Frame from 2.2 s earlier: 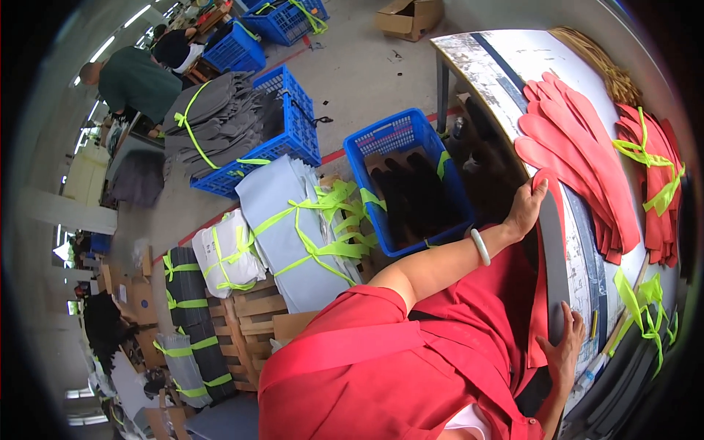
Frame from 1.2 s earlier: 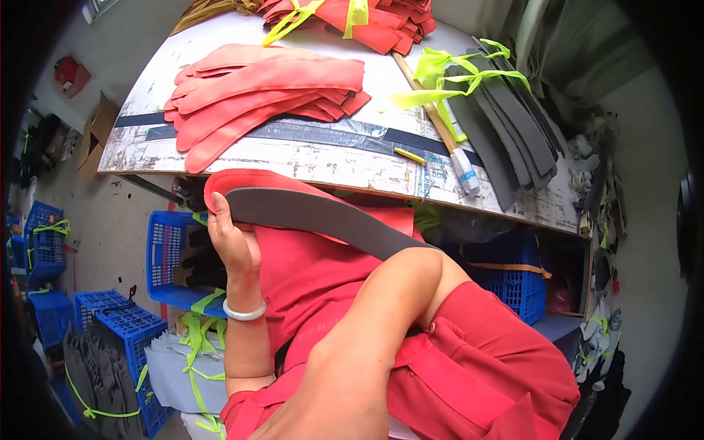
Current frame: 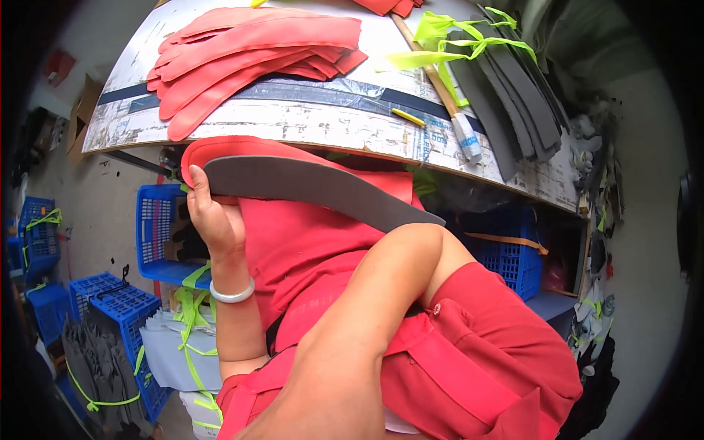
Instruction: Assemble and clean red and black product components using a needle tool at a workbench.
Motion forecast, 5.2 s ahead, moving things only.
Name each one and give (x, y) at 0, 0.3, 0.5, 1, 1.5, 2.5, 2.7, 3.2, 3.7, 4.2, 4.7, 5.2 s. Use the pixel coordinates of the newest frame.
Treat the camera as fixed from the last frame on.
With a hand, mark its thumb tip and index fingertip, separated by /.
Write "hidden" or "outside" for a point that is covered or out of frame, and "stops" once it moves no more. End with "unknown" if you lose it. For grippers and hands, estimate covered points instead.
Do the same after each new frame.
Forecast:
red and black fabric strap sleeve: (308, 157) (290, 157) (263, 153) (229, 158) (223, 166) (317, 170) (335, 184) (322, 184) (323, 186) (326, 185) (338, 187) (304, 163)
gray foam strip: (328, 187) (321, 190) (283, 191) (331, 220) (331, 233) (332, 237) (327, 233) (331, 242) (330, 240) (333, 238) (347, 233) (342, 226)
left hand: (190, 167)/(217, 157) (194, 172)/(217, 162) (197, 178)/(216, 168) (202, 185)/(207, 162) (200, 197)/(223, 173) (207, 196)/(231, 188) (244, 213)/(255, 205) (253, 222)/(263, 214) (256, 226)/(264, 219) (258, 225)/(265, 215) (256, 215)/(258, 212) (268, 202)/(271, 202)

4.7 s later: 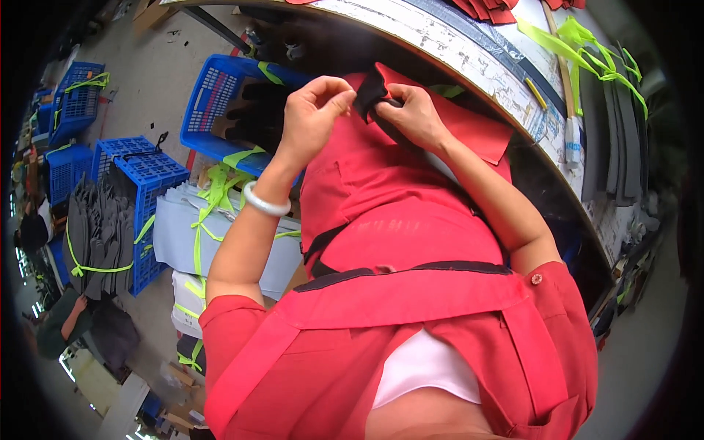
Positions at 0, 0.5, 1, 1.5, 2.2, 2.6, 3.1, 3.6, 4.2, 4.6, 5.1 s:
red and black fabric strap sleeve: (445, 115) (419, 78) (293, 22) (337, 73) (330, 79) (313, 69) (317, 71) (319, 64) (308, 55) (311, 66) (322, 68)
gray foam strip: (436, 164) (432, 156) (447, 160) (412, 159) (385, 131) (412, 152) (382, 128) (420, 155) (415, 156) (419, 155) (379, 127)
left hand: (360, 103)/(362, 100) (367, 99)/(370, 101) (339, 29)/(370, 9) (356, 61)/(387, 59) (359, 66)/(374, 67) (365, 68)/(373, 67) (358, 69)/(373, 70) (363, 69)/(376, 69) (359, 70)/(366, 65) (356, 70)/(361, 67) (353, 68)/(366, 67)
right hand: (381, 108)/(377, 106) (376, 95)/(382, 89) (371, 51)/outside (379, 71)/(374, 26) (390, 133)/(370, 99) (379, 118)/(369, 100) (383, 128)/(369, 107) (378, 121)/(362, 96) (380, 127)/(361, 94) (372, 125)/(361, 107) (382, 129)/(367, 106)

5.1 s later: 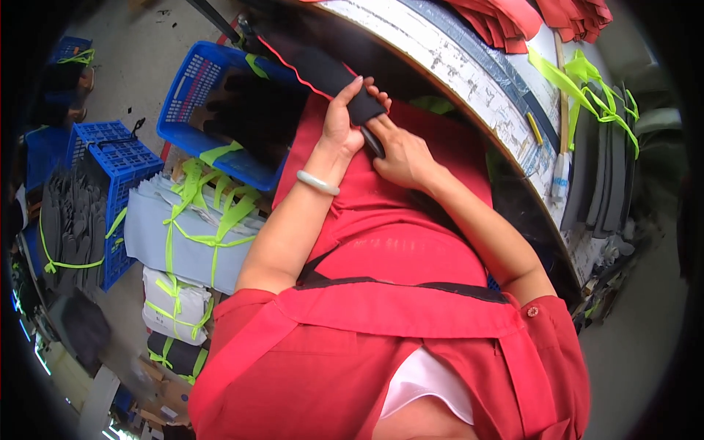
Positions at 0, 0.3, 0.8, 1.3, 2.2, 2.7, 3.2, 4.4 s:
red and black fabric strap sleeve: (321, 75) (310, 72) (314, 68) (319, 69) (319, 67) (329, 70) (330, 63) (327, 60)
gray foam strip: (374, 145) (370, 145) (357, 122) (375, 142) (401, 173) (376, 143) (366, 129) (360, 129)
right hand: (376, 148)/(363, 121) (376, 153)/(360, 119) (370, 139)/(359, 113) (380, 145)/(360, 118) (368, 126)/(357, 112) (382, 147)/(369, 120) (380, 144)/(364, 112) (376, 140)/(367, 116)

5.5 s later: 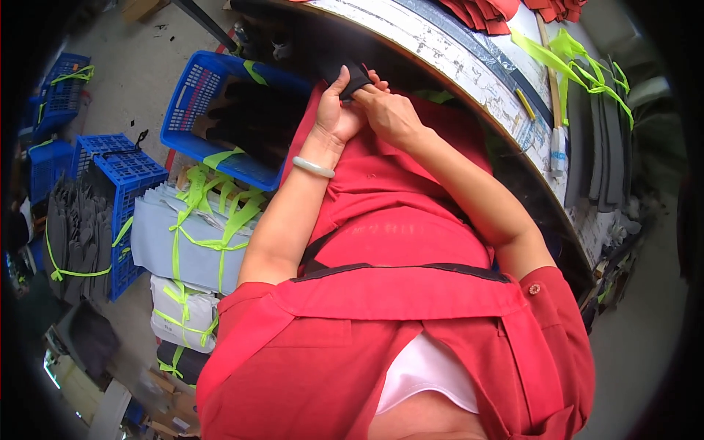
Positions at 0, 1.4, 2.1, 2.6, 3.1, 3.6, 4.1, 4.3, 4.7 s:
red and black fabric strap sleeve: (324, 57) (415, 3) (261, 71) (270, 76) (263, 67) (263, 115) (220, 86) (251, 117) (314, 192)
left hand: (345, 65)/(371, 71) (389, 174)/(386, 199) (322, 86)/(334, 86) (327, 101)/(330, 97) (359, 133)/(358, 121) (254, 84)/(250, 80) (218, 51)/(216, 48) (278, 107)/(275, 91) (362, 138)/(359, 140)
right hand: (366, 106)/(358, 99) (382, 16)/(377, 32) (372, 99)/(369, 84) (357, 158)/(370, 173) (354, 110)/(358, 119) (348, 167)/(353, 174) (348, 173)/(352, 169) (368, 96)/(364, 91) (347, 101)/(356, 95)

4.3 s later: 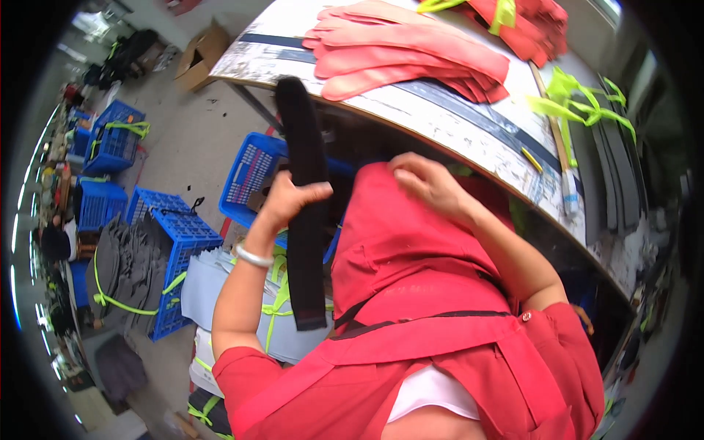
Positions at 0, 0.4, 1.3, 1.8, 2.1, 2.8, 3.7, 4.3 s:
red and black fabric strap sleeve: (308, 198) (358, 257) (368, 266) (392, 237) (394, 230) (389, 238) (372, 234) (381, 248)
yellow-handled needle tool: (531, 159) (531, 159) (531, 159) (485, 170) (439, 182) (429, 195) (430, 201) (426, 212)
left hand: (329, 191)/(325, 178) (394, 214)/(392, 216) (402, 209)/(405, 204) (410, 187)/(412, 190) (405, 179)/(407, 183) (403, 190)/(405, 191) (392, 198)/(394, 191) (407, 224)/(409, 215)
right hand: (396, 180)/(394, 176) (379, 186)/(386, 181) (463, 167)/(460, 166) (508, 151)/(509, 146) (436, 194)/(428, 188) (428, 208)/(423, 204) (434, 214)/(426, 214) (424, 223)/(418, 223)

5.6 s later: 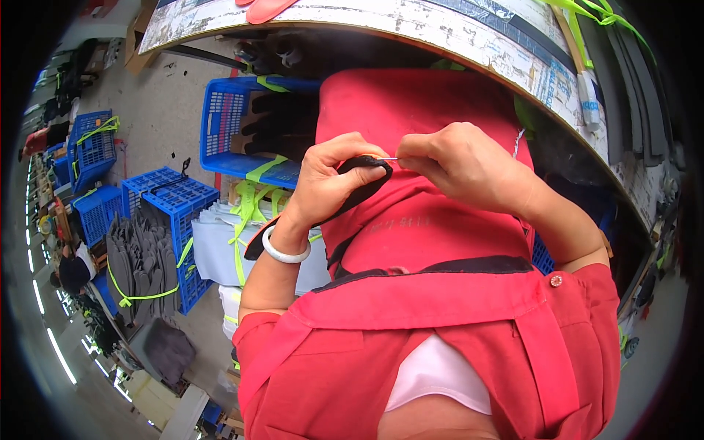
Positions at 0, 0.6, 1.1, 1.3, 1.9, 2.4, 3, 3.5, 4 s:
red and black fabric strap sleeve: (347, 200) (342, 208) (349, 211) (347, 209) (338, 215) (342, 214) (334, 218) (338, 217) (332, 185)
yellow-handled needle tool: (392, 159) (389, 148) (383, 165) (381, 149) (382, 159) (379, 162) (381, 133) (399, 116) (415, 101)
left hand: (383, 174)/(387, 163) (370, 167)/(371, 155) (379, 178)/(380, 166) (376, 167)/(377, 159) (367, 170)/(368, 159) (373, 168)/(373, 158) (360, 149)/(362, 136) (386, 168)/(388, 168) (339, 139)/(338, 125)
right hand: (412, 165)/(411, 159) (406, 151)/(404, 158) (398, 169)/(395, 166) (393, 155)/(390, 171) (396, 164)/(394, 166) (391, 165)/(386, 167) (392, 141)/(391, 153) (376, 114)/(384, 133) (393, 118)/(396, 121)

